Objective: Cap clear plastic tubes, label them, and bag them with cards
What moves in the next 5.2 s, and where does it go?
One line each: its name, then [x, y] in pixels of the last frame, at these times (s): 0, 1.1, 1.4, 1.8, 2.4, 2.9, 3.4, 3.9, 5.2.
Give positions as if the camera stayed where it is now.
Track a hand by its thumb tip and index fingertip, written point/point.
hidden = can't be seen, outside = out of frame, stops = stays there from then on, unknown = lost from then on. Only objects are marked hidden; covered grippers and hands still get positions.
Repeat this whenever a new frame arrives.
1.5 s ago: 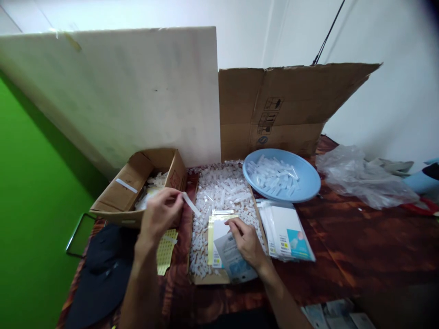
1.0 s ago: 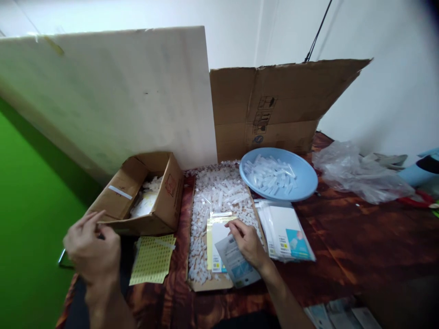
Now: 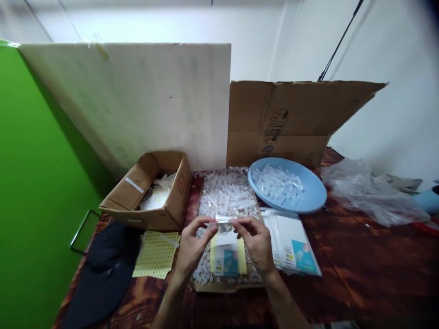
clear bag with printed card: [226, 232] [226, 230] [227, 229] [227, 227] [231, 222] [234, 223] [233, 226] [232, 227] [232, 231]
left hand: [217, 227]/[216, 225] [219, 242]/[220, 242] [218, 242]/[217, 244] [217, 239]/[217, 247] [223, 240]/[218, 247] [225, 240]/[218, 251] [223, 241]/[225, 244] [220, 240]/[219, 243] [219, 241]/[219, 244]
right hand: [234, 223]/[233, 223] [239, 238]/[236, 239] [239, 241]/[239, 244] [238, 237]/[238, 246] [245, 239]/[245, 249] [246, 240]/[248, 251] [247, 244]/[250, 253] [235, 244]/[234, 233] [248, 241]/[242, 248]

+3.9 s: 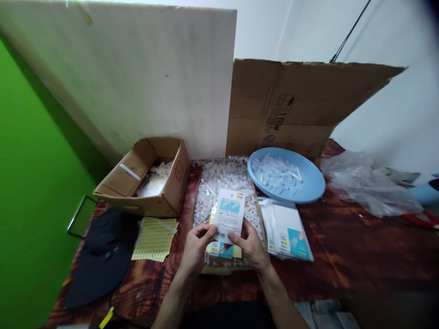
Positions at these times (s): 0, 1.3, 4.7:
left hand: [217, 228]/[216, 231] [216, 229]/[216, 232] [181, 205]/[200, 195]
right hand: [232, 233]/[231, 221] [245, 229]/[239, 236] [279, 219]/[271, 227]

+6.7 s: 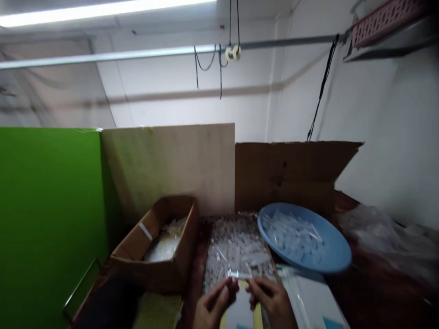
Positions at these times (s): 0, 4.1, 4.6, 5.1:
left hand: [225, 278]/[225, 266] outside unknown
right hand: [252, 276]/[249, 286] [311, 282]/[307, 289] [302, 236]/[299, 238] [300, 249]/[301, 245]

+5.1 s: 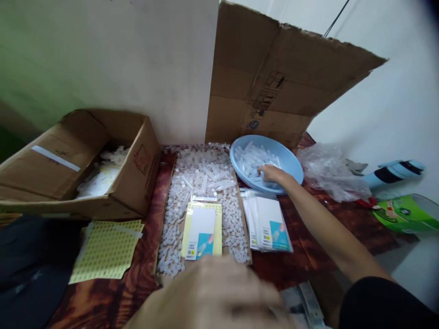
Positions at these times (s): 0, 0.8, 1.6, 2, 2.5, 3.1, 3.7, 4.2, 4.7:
clear plastic tube: hidden [260, 166] [202, 161] [209, 164] [211, 159] [217, 168] [222, 171] [230, 175] [246, 155]
small clear tube cap: hidden hidden [194, 158] [201, 161] [206, 154] [200, 165] [204, 167] [214, 171] [233, 149]
left hand: [243, 283]/[268, 276] [228, 214]/[233, 211] [193, 154]/[186, 154] [207, 163]/[198, 160] [205, 159]/[208, 154] [195, 167]/[201, 163] [202, 166]/[203, 165] [210, 170]/[210, 168] [198, 183]/[200, 182]
right hand: [258, 178]/[260, 175] [250, 167]/[256, 166] [204, 159]/[203, 162] [205, 158]/[207, 164] [209, 156]/[209, 154] [208, 168]/[208, 169] [212, 172]/[213, 176] [217, 172]/[218, 176] [240, 154]/[237, 155]

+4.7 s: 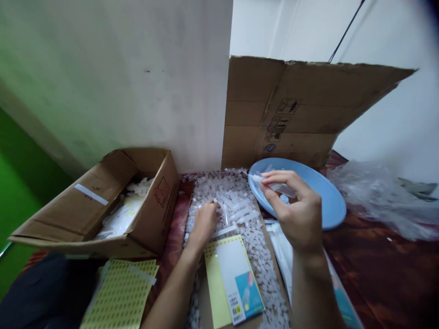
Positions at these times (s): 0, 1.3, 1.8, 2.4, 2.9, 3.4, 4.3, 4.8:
clear plastic tube: [273, 186] [244, 197] [238, 193] [231, 195] [201, 218] [212, 222] [340, 191] [395, 187]
small clear tube cap: [256, 179] [231, 195] hidden hidden hidden hidden hidden hidden
clear bag with white and teal card: [325, 280] [325, 280] [325, 280] [325, 280] [325, 280] [325, 280] [325, 280] [286, 258]
left hand: [217, 213]/[219, 211] [237, 203]/[241, 195] [229, 198]/[231, 189] [199, 185]/[202, 167] [136, 186]/[154, 175] [141, 194]/[167, 221] [289, 203]/[291, 204] [284, 249]/[273, 249]
right hand: [265, 185]/[262, 185] [247, 193]/[245, 190] [248, 187]/[245, 185] [240, 196]/[237, 192] [213, 207]/[215, 235] [229, 214]/[227, 235] [341, 177]/[335, 190] [386, 180]/[387, 166]

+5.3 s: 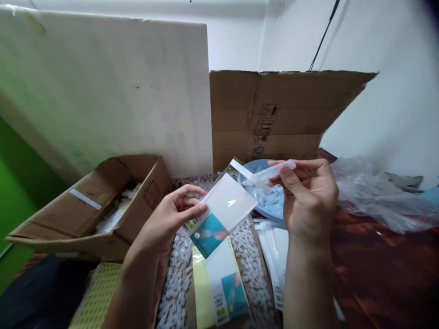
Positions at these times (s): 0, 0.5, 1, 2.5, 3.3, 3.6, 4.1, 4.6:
clear plastic tube: [273, 171] [227, 187] [223, 196] hidden [246, 184] [252, 181] [272, 170] [261, 174]
clear bag with white and teal card: [221, 213] [208, 207] [204, 209] [202, 210] [208, 201] [207, 206] [200, 211] [199, 212]
left hand: [209, 206]/[205, 196] [191, 192]/[196, 191] [184, 196]/[189, 195] [194, 200]/[194, 200] [205, 214]/[202, 203] [204, 214]/[201, 204] [225, 231]/[228, 221] [221, 240]/[223, 243]
right hand: [281, 166]/[294, 168] [234, 196]/[218, 190] [218, 191]/[217, 196] [230, 203]/[223, 203] [238, 181]/[235, 171] [240, 178]/[248, 171] [258, 172]/[271, 165] [247, 176]/[254, 170]

